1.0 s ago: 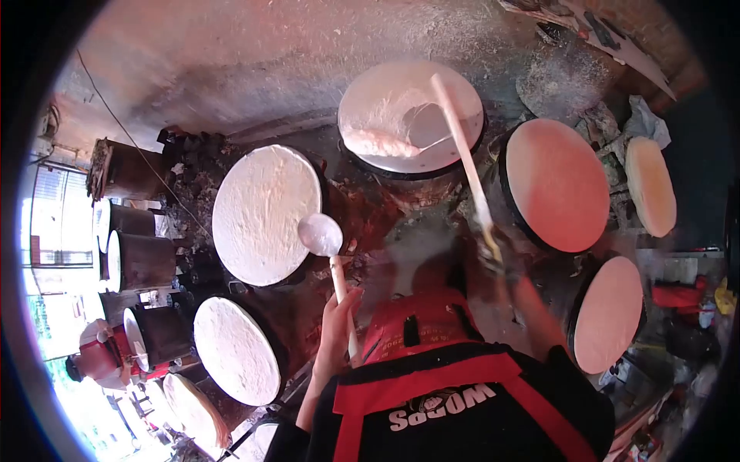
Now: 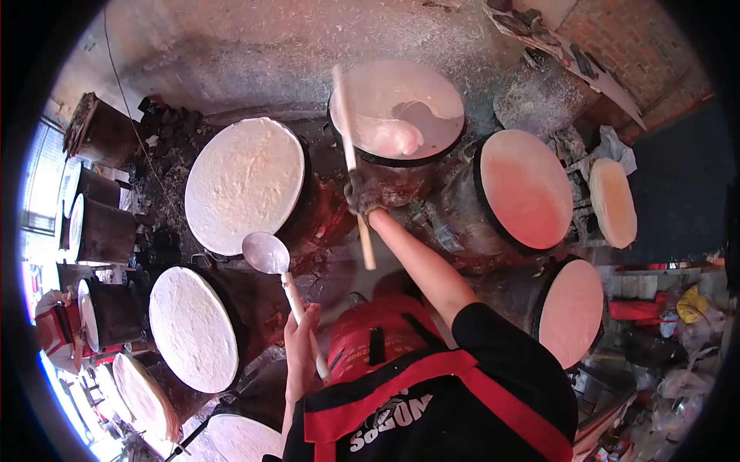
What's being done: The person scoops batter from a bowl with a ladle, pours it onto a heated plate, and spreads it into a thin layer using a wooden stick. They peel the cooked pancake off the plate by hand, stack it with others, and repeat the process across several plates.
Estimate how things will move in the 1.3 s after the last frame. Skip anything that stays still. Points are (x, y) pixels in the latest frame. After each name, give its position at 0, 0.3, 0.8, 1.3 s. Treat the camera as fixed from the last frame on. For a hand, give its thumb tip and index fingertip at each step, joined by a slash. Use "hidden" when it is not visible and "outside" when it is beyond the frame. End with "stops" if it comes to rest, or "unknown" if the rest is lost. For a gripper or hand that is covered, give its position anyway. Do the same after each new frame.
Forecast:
metal ladle with pale handle: (287, 281) (306, 269) (364, 230) (359, 223)
long flat wooden stick: (353, 167) (429, 168) (458, 159) (458, 159)
left hand: (311, 308)/(307, 300) (330, 296)/(330, 291) (387, 254)/(386, 253) (390, 248)/(386, 246)
right hand: (361, 174)/(359, 179) (428, 177)/(422, 186) (467, 173)/(462, 187) (454, 158)/(454, 149)

